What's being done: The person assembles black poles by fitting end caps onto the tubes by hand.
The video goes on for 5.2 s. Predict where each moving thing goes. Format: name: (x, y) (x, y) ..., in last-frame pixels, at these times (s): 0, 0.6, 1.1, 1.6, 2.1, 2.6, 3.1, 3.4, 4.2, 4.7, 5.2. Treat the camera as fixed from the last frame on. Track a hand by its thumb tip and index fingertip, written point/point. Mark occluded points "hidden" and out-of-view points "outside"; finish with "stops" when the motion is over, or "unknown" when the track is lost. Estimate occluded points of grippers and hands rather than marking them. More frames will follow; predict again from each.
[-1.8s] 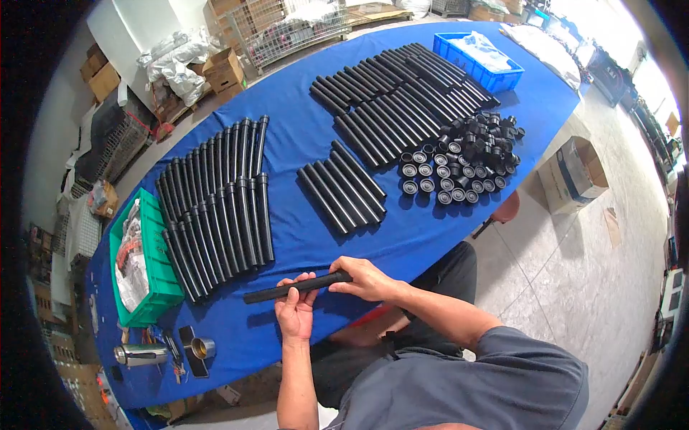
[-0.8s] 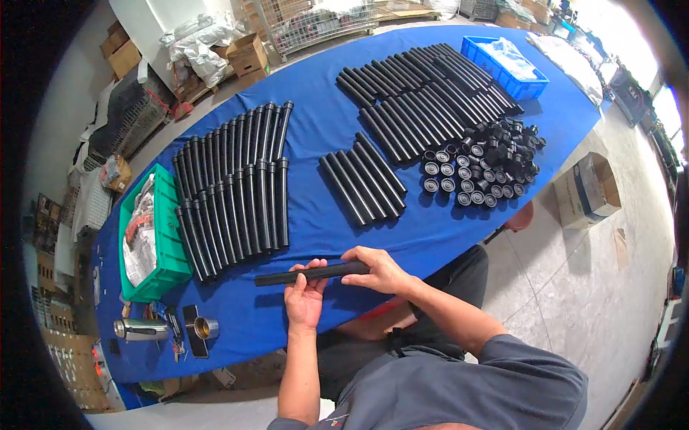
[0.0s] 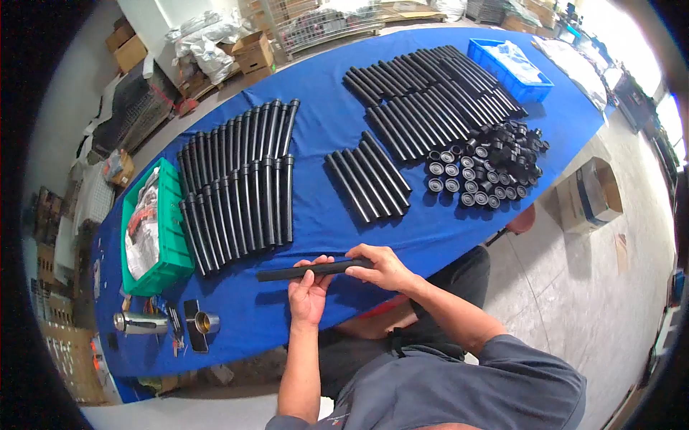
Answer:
black pole with end cap: (314, 270) (277, 279) (274, 276) (275, 277) (277, 275) (278, 275) (277, 275) (277, 273) (277, 274) (278, 272) (295, 278)
left hand: (309, 271)/(308, 261) (272, 281)/(271, 272) (267, 279)/(267, 270) (270, 280)/(270, 269) (269, 281)/(270, 269) (266, 283)/(270, 270) (267, 280)/(270, 269) (267, 279)/(270, 268) (263, 280)/(269, 268) (253, 286)/(261, 269) (293, 299)/(281, 284)
right hand: (350, 275)/(351, 262) (311, 278)/(308, 263) (306, 270)/(303, 259) (309, 272)/(304, 258) (309, 271)/(301, 260) (311, 272)/(304, 259) (308, 269)/(302, 255) (309, 268)/(304, 255) (308, 270)/(306, 256) (307, 260)/(304, 257) (312, 262)/(310, 262)

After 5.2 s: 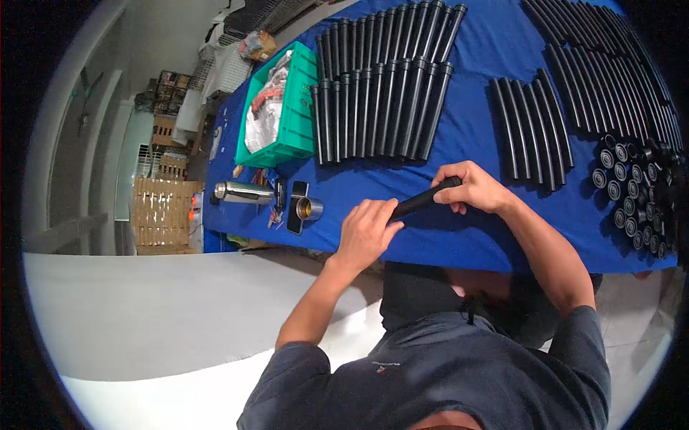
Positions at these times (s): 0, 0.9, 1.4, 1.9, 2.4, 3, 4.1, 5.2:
black pole with end cap: (412, 204) (351, 38) (352, 44) (352, 45) hidden hidden hidden hidden
black end cap: (607, 142) (607, 142) (607, 142) (607, 142) (607, 142) (610, 144) (471, 118) (474, 117)
left hand: (400, 226)/(393, 206) (356, 33)/(343, 23) (360, 39)/(350, 30) (362, 41)/(349, 33) (383, 11)/(376, 4) (599, 148)/(616, 139) (477, 122)/(464, 107) (513, 140)/(500, 153)
right hand: (436, 198)/(435, 194) (436, 180)/(428, 168) (435, 183)/(428, 170) (437, 187)/(431, 175) (437, 192)/(434, 188) (450, 191)/(453, 196) (439, 209)/(439, 204) (442, 209)/(430, 192)

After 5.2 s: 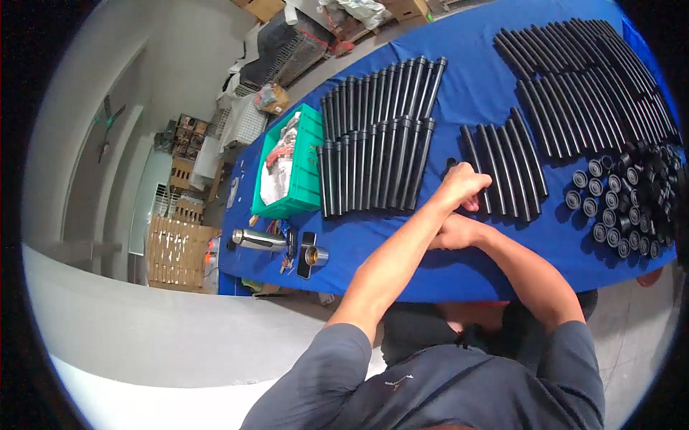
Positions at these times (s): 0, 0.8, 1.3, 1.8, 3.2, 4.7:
black tube: (477, 169) (410, 242) (417, 239) (419, 238) (411, 235) (434, 156)
left hand: (486, 182)/(477, 195) (402, 240)/(416, 251) (412, 251)/(409, 236) (414, 254)/(413, 236) (405, 243)/(398, 230) (444, 143)/(453, 155)
right hand: (423, 250)/(413, 236) (422, 259)/(399, 232) (426, 253)/(406, 237) (427, 256)/(405, 239) (425, 247)/(404, 233) (429, 214)/(420, 212)

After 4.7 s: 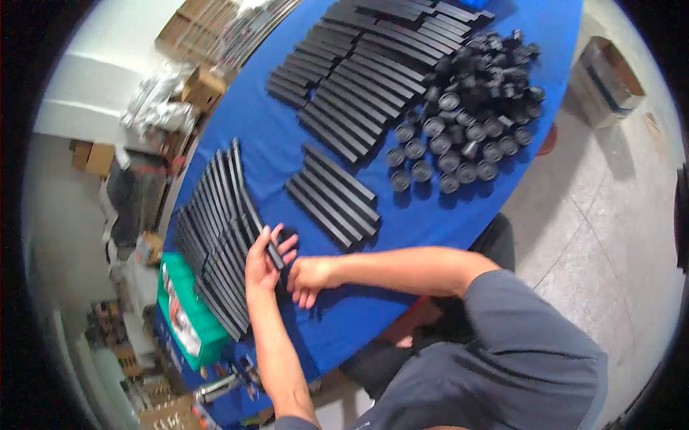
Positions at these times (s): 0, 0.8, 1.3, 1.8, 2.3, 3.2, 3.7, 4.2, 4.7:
black tube: (266, 241) (278, 327) (274, 332) (275, 333) (273, 334) (279, 328) stops
black end cap: (287, 234) (298, 268) (305, 288) (308, 285) (305, 288) (313, 285) (313, 287) stops
left hand: (262, 228)/(280, 227) (273, 334)/(286, 317) (280, 326)/(276, 317) (281, 322)/(275, 316) (279, 321)/(278, 316) (276, 333)/(273, 323) stops
right hand: (295, 291)/(290, 293) (285, 306)/(285, 311) (300, 306)/(289, 298) (300, 309)/(290, 297) (296, 312)/(285, 300) (301, 313)/(293, 300) (297, 314)/(295, 302) (299, 314)/(293, 300) (297, 314)/(299, 306)

